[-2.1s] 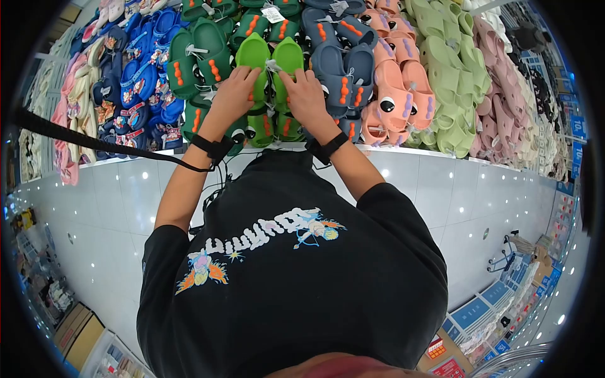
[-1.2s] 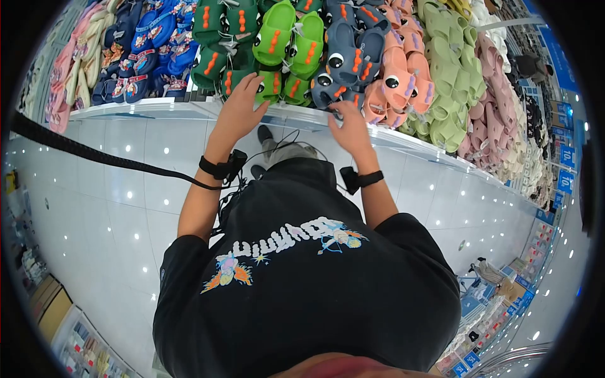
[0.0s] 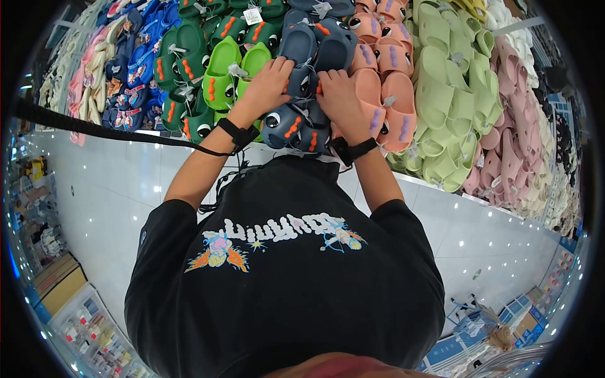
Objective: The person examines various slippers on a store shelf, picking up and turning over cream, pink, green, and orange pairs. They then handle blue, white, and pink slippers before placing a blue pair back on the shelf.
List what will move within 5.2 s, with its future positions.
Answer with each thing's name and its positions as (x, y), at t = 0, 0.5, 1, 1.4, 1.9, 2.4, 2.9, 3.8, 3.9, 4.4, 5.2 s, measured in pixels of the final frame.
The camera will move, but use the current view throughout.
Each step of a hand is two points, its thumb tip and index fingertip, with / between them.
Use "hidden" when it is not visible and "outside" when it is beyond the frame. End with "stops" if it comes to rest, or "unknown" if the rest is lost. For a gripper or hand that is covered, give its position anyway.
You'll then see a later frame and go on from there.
slate blue dinosaur slipper pair: (314, 62) (313, 60) (308, 68) (308, 68) (308, 68) (308, 73) (310, 62) (306, 74) stops
left hand: (287, 96)/(293, 66) (291, 93)/(300, 59) (290, 135)/(296, 112) (282, 136)/(279, 117) (283, 136)/(283, 116) (268, 113)/(269, 83) (284, 97)/(286, 65) (292, 105)/(294, 69) (301, 108)/(309, 71) (308, 105)/(314, 88) (306, 103)/(310, 87)
right hand: (322, 92)/(322, 81) (324, 93)/(324, 77) (311, 148)/(313, 132) (314, 146)/(315, 130) (315, 140)/(317, 123) (310, 119)/(317, 96) (324, 100)/(318, 78) (321, 57)/(316, 41) (324, 38)/(316, 24) (320, 42)/(319, 25) (310, 32)/(310, 26)

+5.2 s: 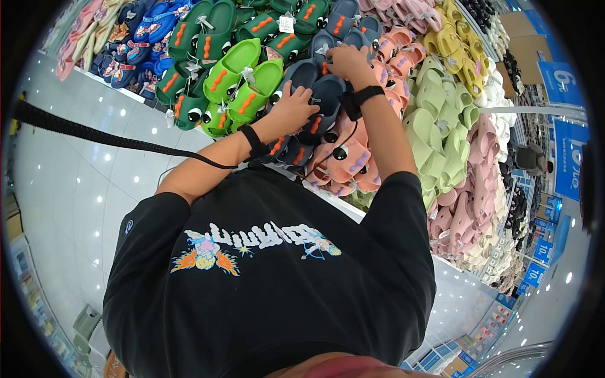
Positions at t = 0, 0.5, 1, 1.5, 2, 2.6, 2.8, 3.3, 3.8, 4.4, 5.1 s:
left hand: (304, 124)/(314, 111) (305, 122)/(314, 113) (308, 119)/(316, 109) (312, 116)/(322, 102) (312, 115)/(321, 99) (281, 104)/(286, 86) (184, 75)/(186, 85) (167, 121)/(164, 129) (100, 141)/(105, 142) (109, 131)/(112, 134) (142, 73)/(143, 64)
right hand: (333, 62)/(335, 57) (332, 70)/(337, 61) (328, 60)/(332, 49) (337, 67)/(345, 53) (340, 80)/(344, 69) (342, 98)/(344, 79) (322, 137)/(321, 127) (261, 130)/(267, 113) (146, 154)/(154, 136) (110, 167)/(113, 150) (54, 134)/(54, 123)

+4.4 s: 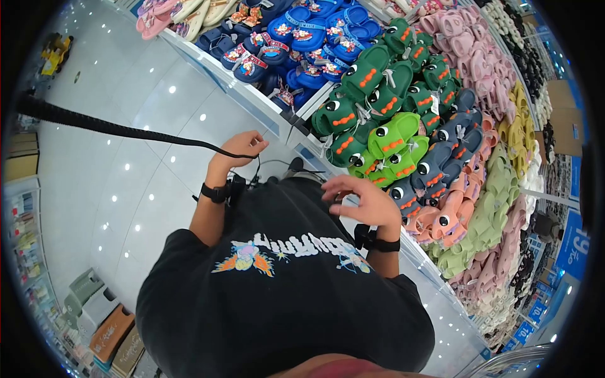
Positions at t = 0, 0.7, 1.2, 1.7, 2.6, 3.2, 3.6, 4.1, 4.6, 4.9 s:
navy cartoon clog pair with red straps: (286, 95) (284, 92) (282, 100) (288, 99) (286, 97) (286, 81) (252, 34) (246, 47) stops
left hand: (265, 142)/(259, 143) (283, 80)/(278, 68) (272, 95)/(274, 90) (275, 97)/(279, 92) (282, 90)/(284, 92) (285, 70)/(293, 76) (245, 34)/(258, 33) (243, 46)/(256, 43) (245, 47)/(255, 44) (245, 43)/(253, 39)
right hand: (334, 211)/(329, 190) (333, 171)/(311, 144) (272, 99)/(292, 95) (272, 99)/(301, 101) (280, 102)/(297, 102) (290, 115)/(297, 119) (285, 112)/(298, 114) (283, 110)/(296, 112) (282, 99)/(292, 97) (281, 88)/(287, 90)

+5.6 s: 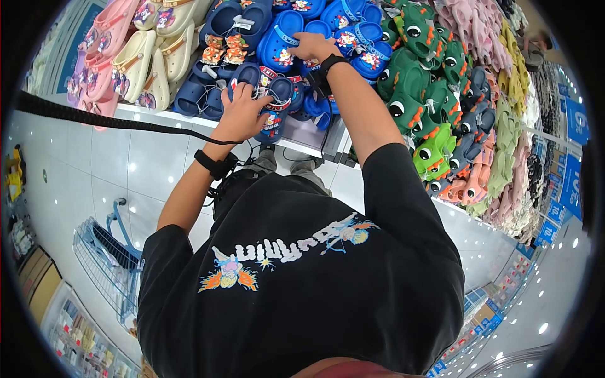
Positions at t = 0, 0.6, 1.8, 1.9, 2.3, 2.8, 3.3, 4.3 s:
bright blue cartoon clog pair: (297, 43) (330, 75) (321, 117) (318, 117) stops
left hand: (263, 117)/(270, 100) (264, 113)/(266, 99) (304, 102)/(312, 83) (301, 100)/(308, 83) (299, 90)/(312, 79) (309, 92)/(324, 87) (312, 92)/(320, 77) (278, 9)/(280, 6)
right hand: (289, 52)/(297, 38) (326, 95)/(333, 89) (333, 132)/(332, 111) (332, 132)/(329, 116) (332, 135)/(332, 125) (325, 139)/(325, 131) (324, 140)/(326, 131) (344, 131)/(354, 125)

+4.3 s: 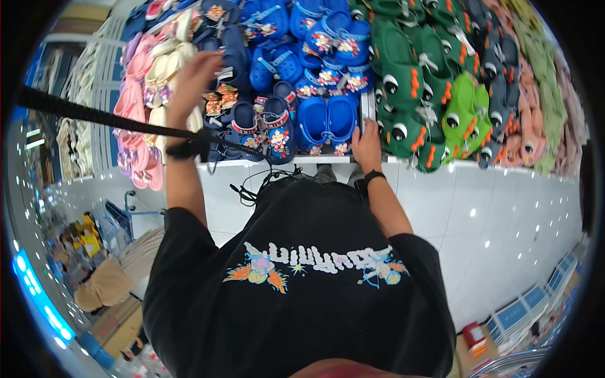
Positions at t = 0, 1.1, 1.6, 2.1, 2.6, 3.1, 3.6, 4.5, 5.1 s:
bright blue cartoon clog pair: (264, 19) (264, 19) (264, 19) (264, 19) (264, 19) (264, 19) (265, 18) (277, 48) (276, 53)
left hand: (214, 61)/(219, 56) (270, 61)/(280, 51) (272, 61)/(282, 51) (272, 55)/(278, 52) (271, 62)/(274, 53) (272, 69)/(270, 56) (257, 26)/(258, 10) (275, 53)/(277, 42) (282, 87)/(288, 69)

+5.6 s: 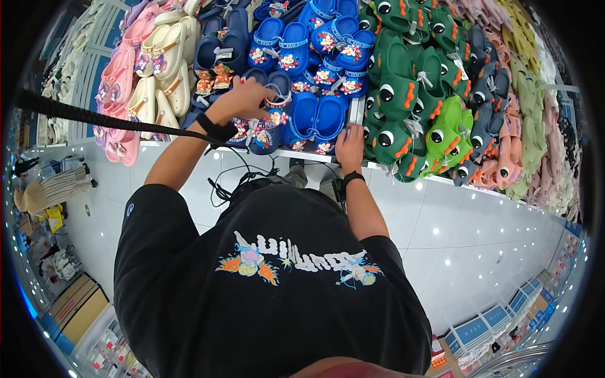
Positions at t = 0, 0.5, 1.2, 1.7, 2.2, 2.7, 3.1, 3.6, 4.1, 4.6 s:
navy cartoon clog pair with red straps: (264, 99) (266, 84) (266, 86) (265, 85) (263, 89) (269, 89) stops
left hand: (265, 119)/(268, 102) (265, 94)/(269, 74) (255, 96)/(247, 79) (250, 90)/(242, 71) (223, 127)/(210, 114) (179, 156)/(177, 145) (149, 157)/(158, 154) (140, 201)/(150, 203) (156, 198)/(166, 199) (156, 193)/(164, 194)
right hand: (345, 130)/(349, 125) (343, 131)/(348, 126) (278, 92)/(273, 79) (268, 87)/(272, 83) (282, 86)/(285, 79) (269, 95)/(273, 80) (184, 1)/outside (169, 4)/outside (182, 4)/outside outside

